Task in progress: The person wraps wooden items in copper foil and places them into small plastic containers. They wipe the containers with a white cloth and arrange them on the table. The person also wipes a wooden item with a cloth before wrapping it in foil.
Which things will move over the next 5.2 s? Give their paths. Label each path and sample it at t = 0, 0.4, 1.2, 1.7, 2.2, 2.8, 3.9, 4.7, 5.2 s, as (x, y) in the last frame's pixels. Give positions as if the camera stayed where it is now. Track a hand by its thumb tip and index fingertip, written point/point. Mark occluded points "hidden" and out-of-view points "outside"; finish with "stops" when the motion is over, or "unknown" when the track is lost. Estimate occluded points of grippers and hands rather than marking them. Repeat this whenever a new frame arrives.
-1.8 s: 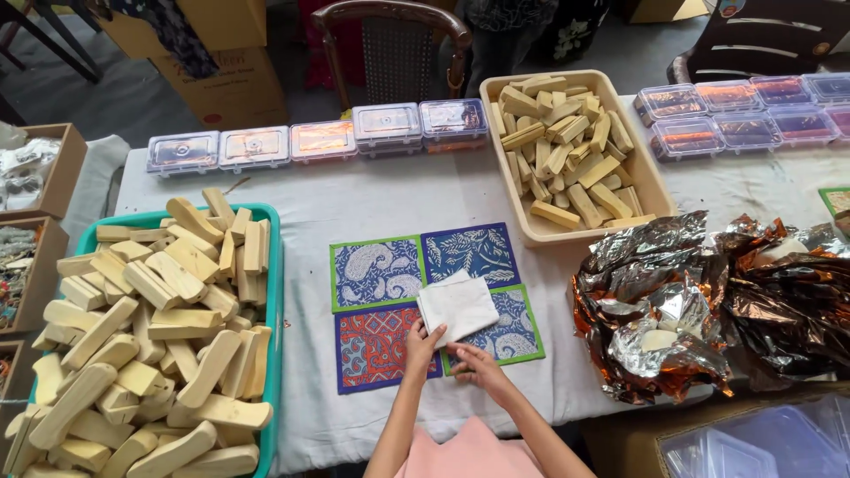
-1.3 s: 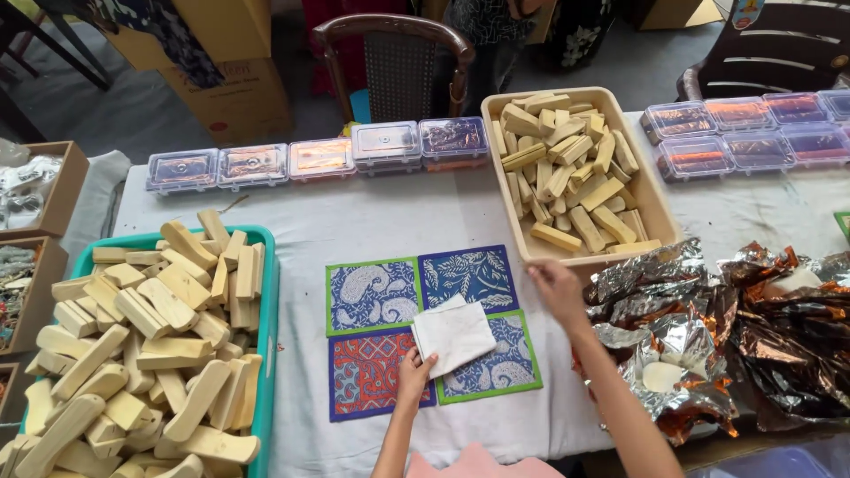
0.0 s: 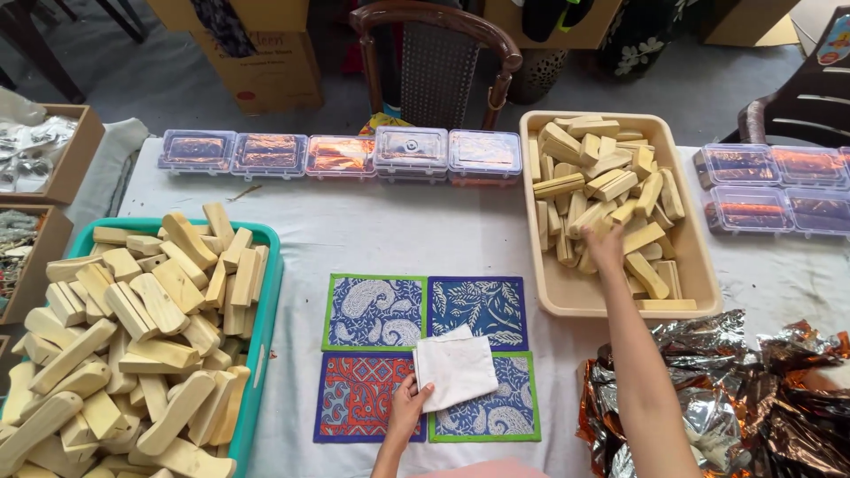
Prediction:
white cloth: (456, 369) (453, 369) (452, 370) (451, 372) (333, 389) (415, 374) (410, 368) (400, 393) (446, 358)
pale wooden block: hidden hidden (549, 263) (522, 283) (406, 390) (416, 420) (409, 422) (407, 377) (437, 395)
pale wooden block: hidden hidden hidden (541, 274) (420, 372) hidden hidden hidden (416, 360)
left hand: (432, 384)/(429, 372) (431, 384)/(429, 373) (428, 386)/(429, 375) (428, 389)/(426, 375) (324, 399)/(323, 383) (405, 382)/(408, 363) (410, 427)/(376, 383) (413, 414)/(371, 372) (412, 404)/(420, 390)
right hand: (588, 225)/(621, 224) (575, 218)/(602, 221) (539, 275)/(573, 257) (529, 292)/(545, 271) (416, 388)/(425, 358) (456, 371)/(452, 350) (413, 377)/(416, 362) (418, 384)/(413, 365) (463, 363)/(457, 355)

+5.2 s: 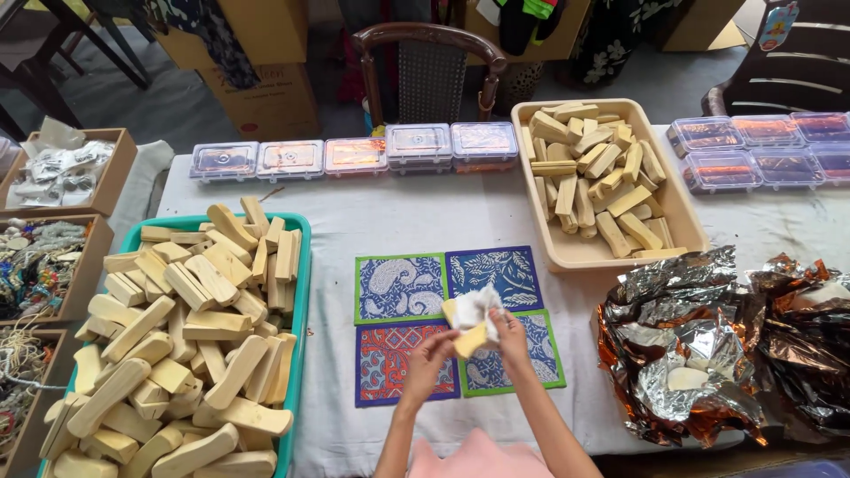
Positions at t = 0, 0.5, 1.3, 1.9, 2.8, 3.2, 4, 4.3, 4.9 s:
white cloth: (475, 309) (446, 329) (469, 309) (445, 331) (457, 307) (447, 336) (469, 312) (440, 329) (489, 311)
pale wooden block: (471, 340) (452, 319) (481, 336) (445, 320) (470, 324) (443, 321) (480, 340) (449, 322) (491, 342)
left hand: (452, 345)/(457, 334) (460, 351)/(428, 318) (484, 368)/(473, 342) (461, 350)/(423, 313) (475, 354)/(446, 318) (458, 348)/(410, 311) (490, 367)/(442, 317) (466, 352)/(414, 314) (478, 357)/(472, 331)
right hand: (492, 311)/(485, 307) (466, 323)/(457, 316) (490, 308)/(482, 302) (461, 329)/(451, 319) (482, 309)/(468, 305) (464, 330)/(454, 325) (493, 315)/(483, 310) (467, 328)/(455, 320) (511, 314)/(499, 309)

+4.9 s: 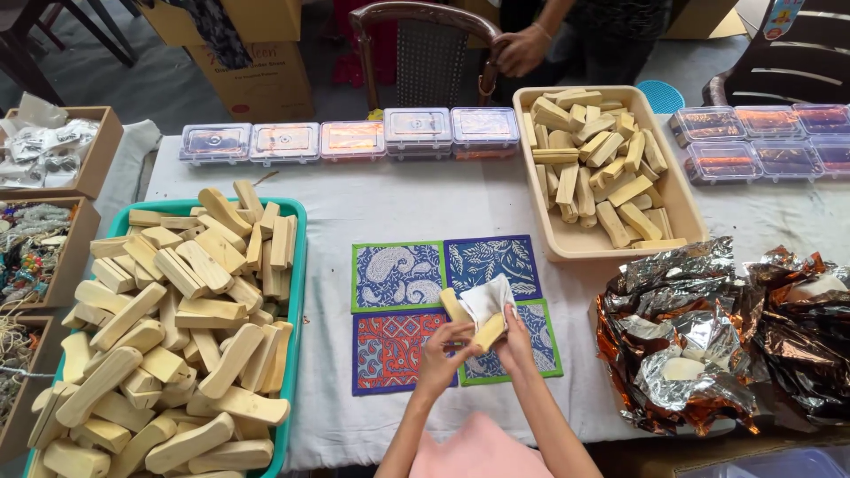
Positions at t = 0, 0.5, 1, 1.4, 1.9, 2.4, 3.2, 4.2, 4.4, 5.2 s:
white cloth: (486, 303) (453, 328) (463, 332) (483, 308) (478, 293) (467, 315) (471, 324) (484, 321) (477, 308) (454, 332)
pale wooden block: (489, 333) (465, 326) (443, 324) (487, 334) (459, 323) (427, 316) (428, 308) stops
pale wooden block: (454, 308) (454, 308) (454, 308) (454, 308) (454, 308) (458, 316) (462, 326) (462, 314) stops
left hand: (476, 348)/(470, 323) (484, 357)/(446, 305) (458, 336)/(418, 298) (485, 356)/(483, 339) (461, 347)/(451, 320) (424, 337)/(417, 322) (464, 336)/(455, 314) (440, 329)/(434, 329) (457, 332)/(451, 332) (473, 348)/(437, 312)
right hand: (508, 306)/(496, 301) (478, 321)/(461, 317) (470, 330)/(463, 325) (502, 316)/(497, 313) (485, 305)/(487, 290) (449, 333)/(451, 305) (477, 318)/(470, 323) (504, 317)/(489, 308) (496, 308)/(481, 302) (473, 321)/(465, 311)

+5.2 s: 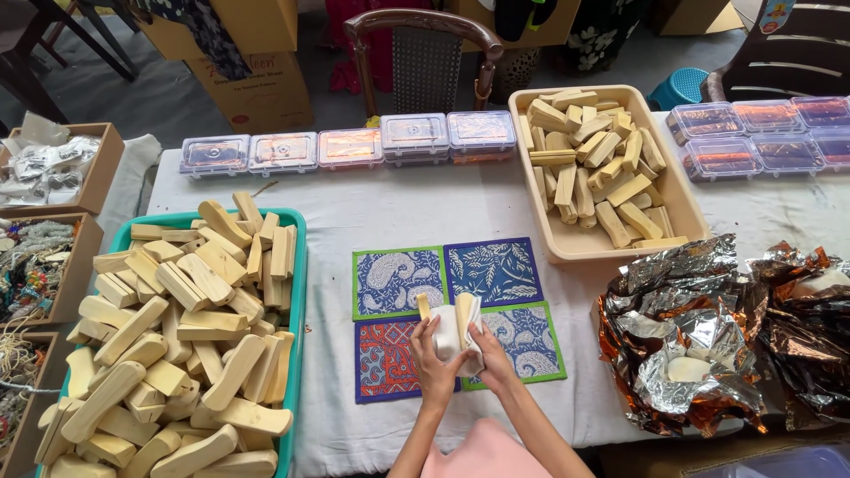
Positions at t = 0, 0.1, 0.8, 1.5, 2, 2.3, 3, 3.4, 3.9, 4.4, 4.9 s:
white cloth: (454, 336) (454, 337) (484, 313) (458, 336) (480, 326) (498, 315) (478, 314) (485, 324) (481, 315) (465, 328) (472, 343)
pale wooden block: (424, 308) (424, 308) (424, 308) (424, 308) (424, 308) (424, 308) (424, 308) (421, 315) (484, 332) (482, 325) (454, 318)
pale wooden block: (465, 317) (458, 316) (495, 338) (452, 318) (460, 331) (494, 334) (448, 307) stops
left hand: (473, 352)/(436, 317) (471, 352)/(433, 316) (497, 363)/(491, 348) (464, 351)/(451, 323) (451, 336)/(444, 317) (489, 361)/(483, 341) (451, 351)/(437, 322) (436, 344)/(432, 323) (488, 363)/(482, 329) (481, 358)/(454, 318) (458, 333)/(437, 306)
right hand: (473, 324)/(465, 314) (470, 327)/(461, 319) (506, 306)/(494, 304) (471, 327)/(459, 321) (490, 321)/(483, 318) (522, 310)/(511, 304) (475, 338)/(465, 310) (483, 334)/(477, 315) (500, 302)/(497, 283) (485, 308)/(475, 301) (472, 326)/(465, 321)

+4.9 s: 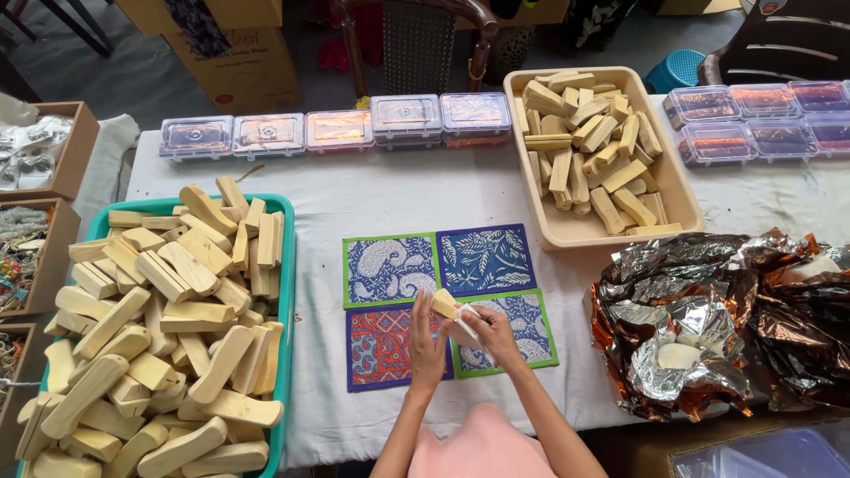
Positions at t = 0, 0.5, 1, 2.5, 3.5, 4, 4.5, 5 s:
white cloth: (465, 331) (494, 299) (460, 323) (465, 305) (477, 326) (617, 289) (655, 284) (650, 294)
pale wooden block: (448, 309) (501, 325) (469, 312) (477, 317) (486, 332) (435, 312) stops
left hand: (451, 322)/(430, 294) (495, 352)/(488, 327) (478, 345)/(430, 303) (491, 352)/(441, 302) (482, 345)/(472, 327) (437, 320)/(426, 308) (436, 319)/(425, 306) (427, 319)/(417, 305)
right hand: (466, 314)/(458, 309) (522, 281)/(509, 281) (481, 300)/(457, 298) (494, 291)/(469, 287) (498, 309)/(485, 305) (630, 292)/(651, 291) (595, 293)/(627, 276) (462, 328)/(468, 303)

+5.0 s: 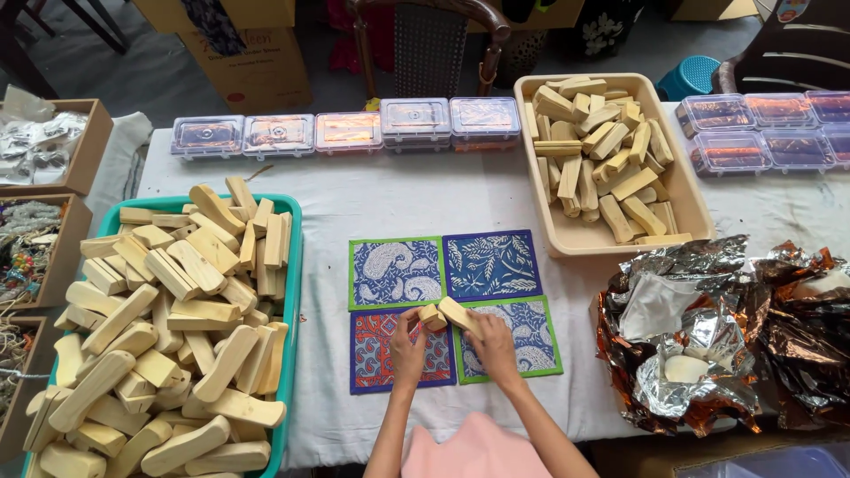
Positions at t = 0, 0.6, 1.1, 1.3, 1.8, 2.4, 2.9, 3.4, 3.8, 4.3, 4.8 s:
pale wooden block: (432, 317) (429, 319) (461, 293) (473, 309) (463, 310) stops
left hand: (429, 324)/(419, 310) (443, 327)/(422, 302) (461, 311)/(449, 286) (470, 316)/(475, 285) (453, 327)/(448, 296) (446, 326)/(446, 302) (445, 326)/(446, 301) (437, 326)/(438, 301) (427, 335)/(407, 304) (368, 341)/(345, 330) (371, 340)/(347, 330)
right hand: (464, 333)/(471, 308) (482, 326)/(472, 304) (488, 315)/(489, 290) (504, 305)/(502, 289) (476, 327)/(475, 294) (483, 325)/(472, 296) (483, 324)/(473, 296) (479, 322)/(468, 293) (505, 317)/(521, 287) (544, 320)/(555, 303) (543, 314)/(551, 310)

